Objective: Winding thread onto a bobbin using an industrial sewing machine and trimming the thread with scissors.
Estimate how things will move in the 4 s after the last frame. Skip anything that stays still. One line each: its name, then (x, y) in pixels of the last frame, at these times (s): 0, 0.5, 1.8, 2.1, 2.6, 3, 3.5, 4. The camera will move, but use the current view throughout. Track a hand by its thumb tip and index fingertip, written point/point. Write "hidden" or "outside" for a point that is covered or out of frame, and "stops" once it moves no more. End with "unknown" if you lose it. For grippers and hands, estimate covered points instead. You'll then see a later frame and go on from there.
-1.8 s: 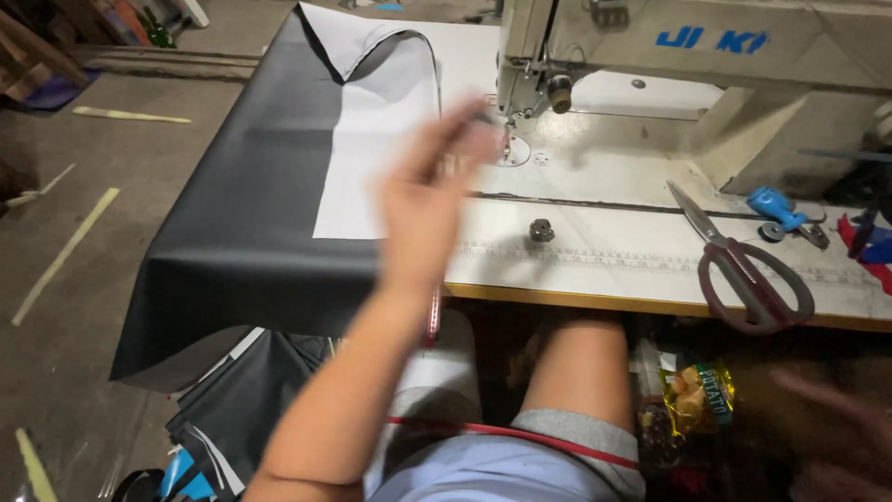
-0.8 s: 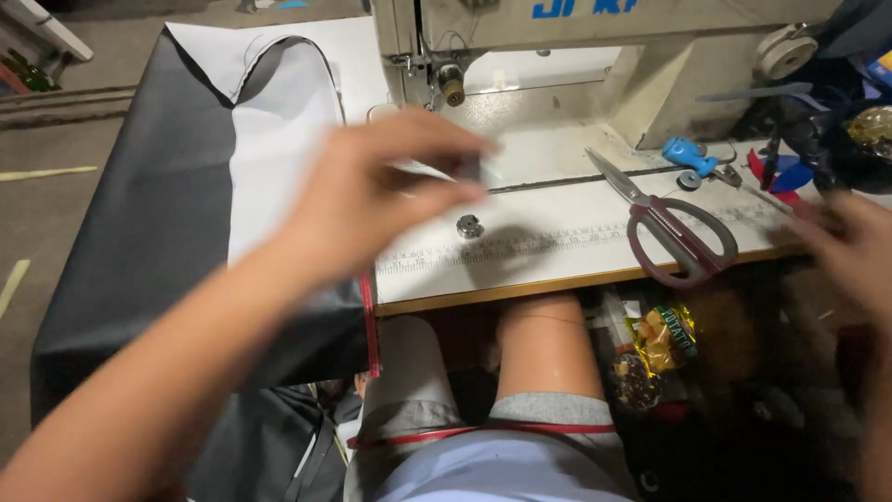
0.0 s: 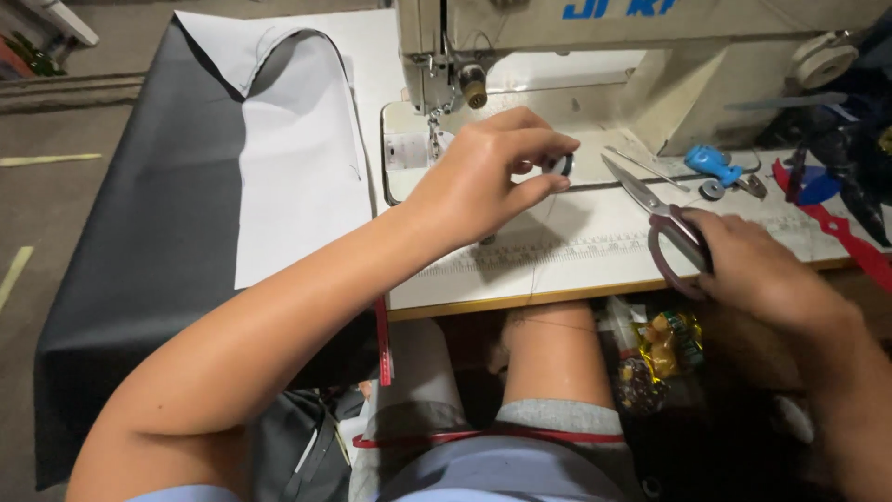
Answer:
maroon and gray scissors: (666, 220) (662, 275) (618, 190) stops
metal bobbin with black thread: (560, 165) (543, 166) (505, 233) (487, 234) hidden hidden hidden (731, 206)
left hand: (565, 181)/(574, 147) (551, 182)/(559, 149) (492, 244)/(506, 228) (472, 246)/(487, 228) (598, 271)/(581, 256) (751, 319)/(752, 322) (806, 260)/(809, 242) (587, 320)/(579, 327)
right hand: (688, 289)/(682, 217) (655, 338)/(664, 270) (530, 334)/(526, 322) (541, 326)/(520, 326) (728, 454)/(724, 445) outside (756, 417)/(747, 414) outside

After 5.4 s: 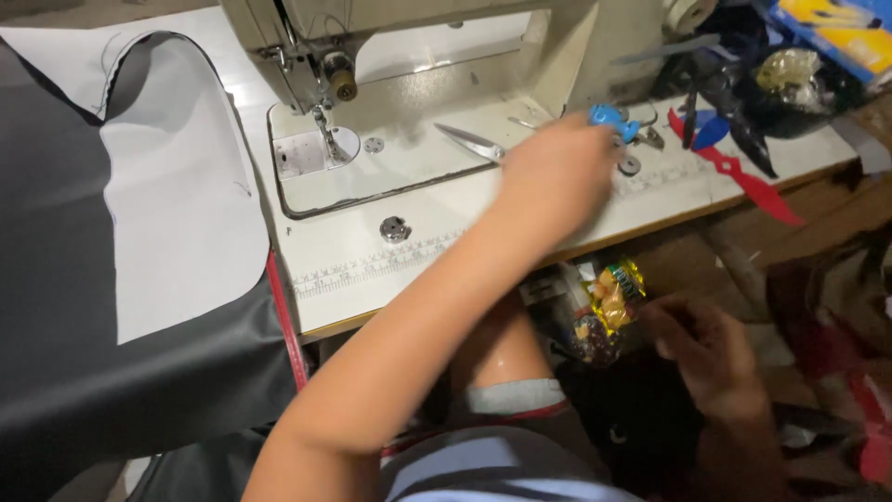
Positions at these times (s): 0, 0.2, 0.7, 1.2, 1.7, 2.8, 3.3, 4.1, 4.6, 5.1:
silver metal bobbin: hidden hidden hidden hidden (543, 296) (389, 296) (385, 277) (448, 287) (417, 283) (446, 285)
left hand: (599, 163)/(600, 164) (647, 114)/(651, 116) (657, 110)/(658, 115) (658, 103)/(668, 109) (537, 307)/(550, 279) (373, 295)/(390, 276) (389, 294)/(386, 281) (437, 305)/(446, 296) (417, 302)/(418, 281) (436, 305)/(442, 278)
right hand: (651, 311)/(647, 322) (660, 323)/(663, 346) (659, 320)/(660, 323) (657, 323)/(656, 325) (600, 253)/(600, 253) (444, 324)/(445, 303) (450, 320)/(450, 309) (492, 284)/(493, 285) (484, 308)/(486, 300) (511, 249)/(515, 248)

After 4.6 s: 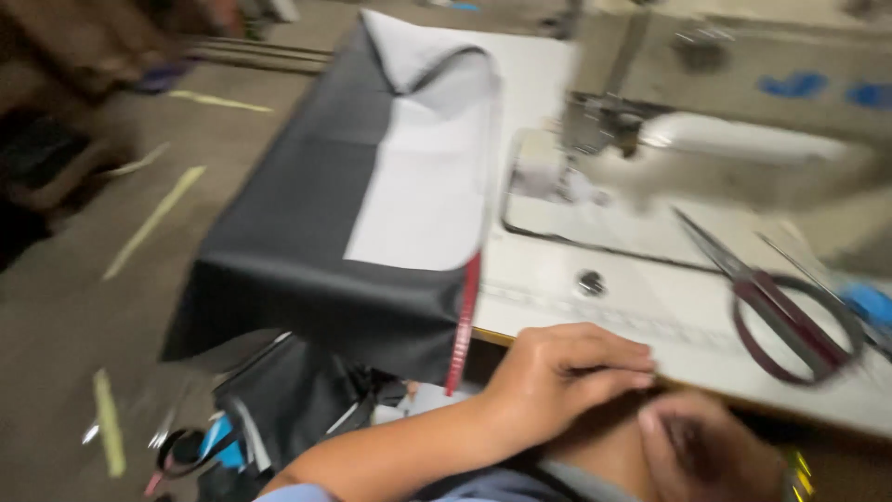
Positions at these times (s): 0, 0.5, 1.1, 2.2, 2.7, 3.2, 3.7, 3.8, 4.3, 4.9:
silver metal bobbin: (652, 372) (679, 390) (681, 383) (335, 127) (826, 224) outside outside outside outside outside
thin metal rod tool: (792, 262) (792, 262) (792, 262) (790, 254) outside outside outside outside hidden hidden
left hand: (646, 391)/(652, 370) (658, 403)/(674, 380) (675, 397)/(679, 381) (337, 157)/(338, 112) (827, 196)/(833, 180) outside outside outside outside outside
right hand: (652, 417)/(659, 410) (711, 374)/(713, 375) (672, 432)/(673, 431) (829, 271)/(825, 276) (777, 260)/(800, 256) outside outside outside outside outside

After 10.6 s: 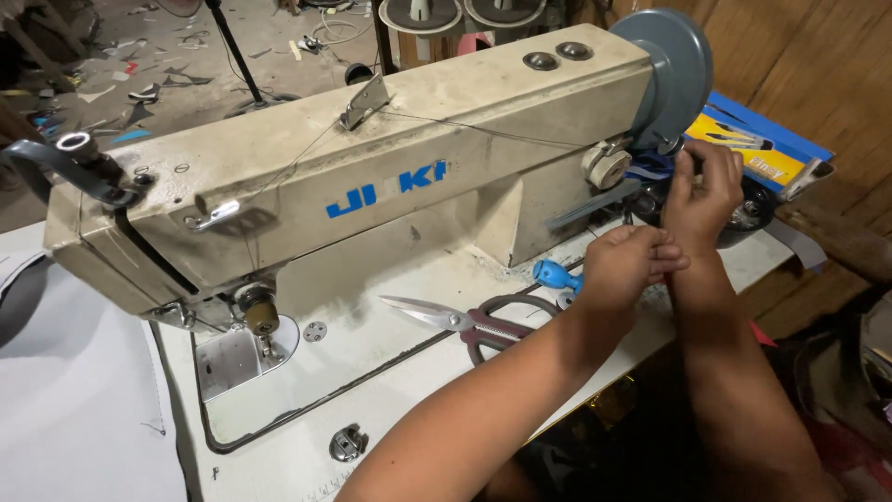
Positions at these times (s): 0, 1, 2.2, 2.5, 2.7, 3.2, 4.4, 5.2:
silver metal bobbin: (670, 144) (672, 144) (672, 145) (673, 145) (673, 144) (672, 144) outside (215, 495)
thin metal rod tool: hidden hidden hidden hidden hidden hidden outside (574, 323)
left hand: (660, 234)/(666, 241) (664, 237)/(669, 243) (662, 237)/(669, 241) (660, 235)/(667, 241) (661, 236)/(668, 241) (659, 236)/(667, 241) outside outside/(194, 480)
right hand: (687, 150)/(683, 151) (691, 149)/(685, 150) (691, 149)/(686, 149) (692, 149)/(685, 151) (691, 150)/(685, 150) (692, 149)/(685, 149) outside (553, 312)/(550, 287)

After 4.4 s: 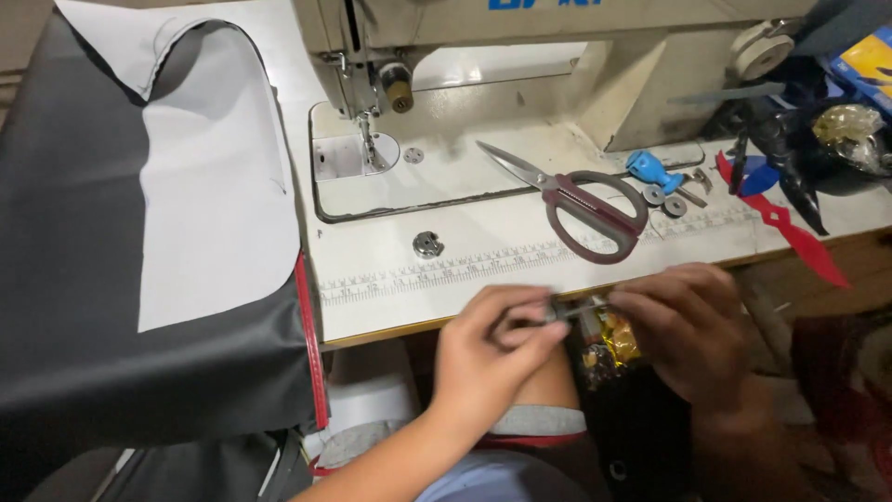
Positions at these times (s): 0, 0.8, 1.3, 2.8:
maroon and gray scissors: (563, 192) (563, 192) (558, 202) (537, 211)
silver metal bobbin: (555, 308) (380, 180) (441, 188) (478, 254)
thin metal rod tool: (588, 305) (666, 179) (654, 197) (654, 197)
left hand: (559, 331)/(547, 298) (382, 212)/(367, 166) (444, 205)/(446, 168) (475, 256)/(478, 247)
right hand: (624, 316)/(617, 298) (642, 181)/(645, 160) (572, 242)/(571, 176) (485, 404)/(492, 398)

